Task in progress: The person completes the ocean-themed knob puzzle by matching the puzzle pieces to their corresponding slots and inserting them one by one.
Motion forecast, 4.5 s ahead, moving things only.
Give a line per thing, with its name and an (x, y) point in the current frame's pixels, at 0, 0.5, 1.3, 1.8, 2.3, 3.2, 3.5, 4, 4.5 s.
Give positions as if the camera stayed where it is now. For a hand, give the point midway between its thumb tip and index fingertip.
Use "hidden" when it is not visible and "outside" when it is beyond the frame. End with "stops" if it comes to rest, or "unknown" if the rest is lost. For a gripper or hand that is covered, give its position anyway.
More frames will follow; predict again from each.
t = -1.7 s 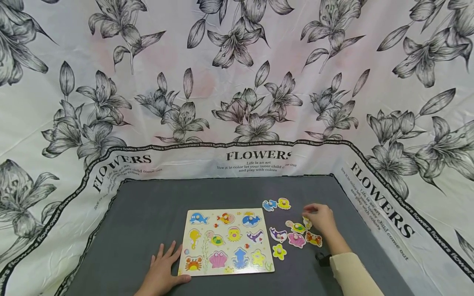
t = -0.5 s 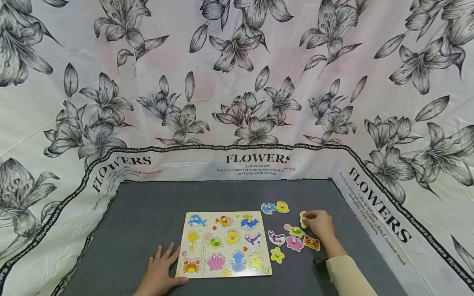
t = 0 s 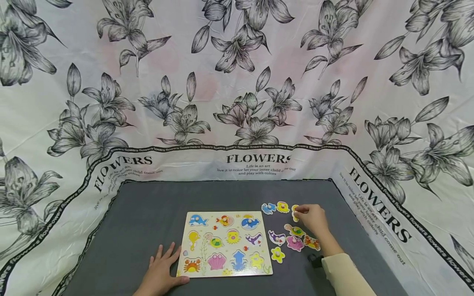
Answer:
yellow seahorse puzzle piece: (295, 213) (283, 208) (264, 204) (251, 204) (234, 206) (206, 213) (198, 218) (191, 236) (191, 241)
right hand: (298, 211) (285, 205) (266, 202) (253, 202) (236, 205) (208, 213) (200, 218) (195, 229) (194, 238)

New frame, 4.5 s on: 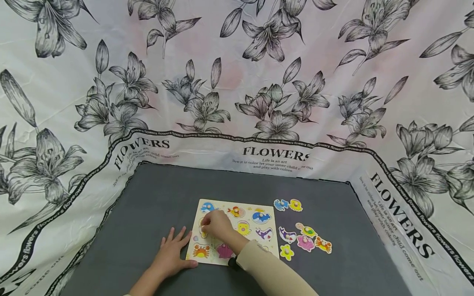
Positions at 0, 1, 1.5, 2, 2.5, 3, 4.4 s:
right hand: (206, 227) (205, 226) (205, 226) (216, 219) (235, 206) (269, 204) (309, 228)

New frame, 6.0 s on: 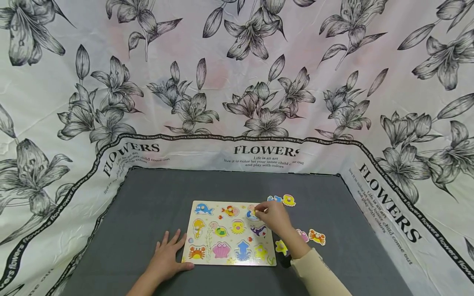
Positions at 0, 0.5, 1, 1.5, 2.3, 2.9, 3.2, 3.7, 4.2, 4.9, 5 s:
green turtle puzzle piece: (256, 210) (238, 218) (224, 222) (217, 227) stops
right hand: (258, 211) (241, 216) (226, 222) (221, 228) (222, 229) (248, 211) (265, 203) (287, 193) (291, 194) (292, 199) (292, 199)

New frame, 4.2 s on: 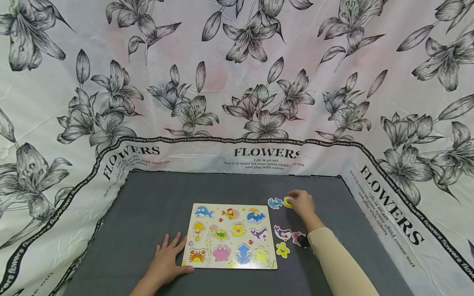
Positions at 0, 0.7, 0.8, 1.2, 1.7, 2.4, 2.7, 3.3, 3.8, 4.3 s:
round yellow fish puzzle piece: (288, 202) (289, 203) (289, 203) (289, 202) (279, 206) (250, 217) (242, 221) (235, 228) stops
right hand: (292, 196) (292, 201) (292, 201) (292, 199) (282, 203) (251, 213) (244, 217) (238, 225) (237, 226) (257, 218)

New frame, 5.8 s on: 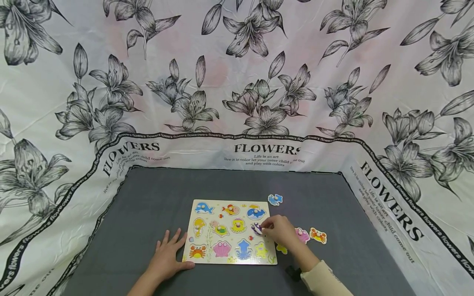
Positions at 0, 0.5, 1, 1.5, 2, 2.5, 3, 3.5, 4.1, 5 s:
orange crab puzzle piece: (318, 235) (318, 235) (318, 235) (314, 233) (314, 228) (274, 219) (231, 225) (197, 243) (194, 250) (196, 250)
right hand: (264, 228) (262, 230) (290, 224) (316, 231) (317, 227) (277, 219) (234, 225) (202, 241) (198, 250) (240, 217)

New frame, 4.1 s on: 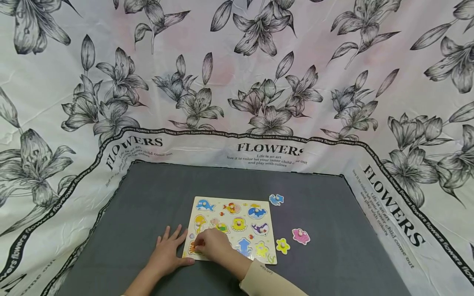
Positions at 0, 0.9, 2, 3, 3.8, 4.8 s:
pink octopus puzzle piece: (301, 236) (301, 236) (300, 236) (266, 226) (224, 242) (221, 246)
right hand: (199, 247) (242, 216) (301, 231) (269, 223) (229, 238) (224, 239)

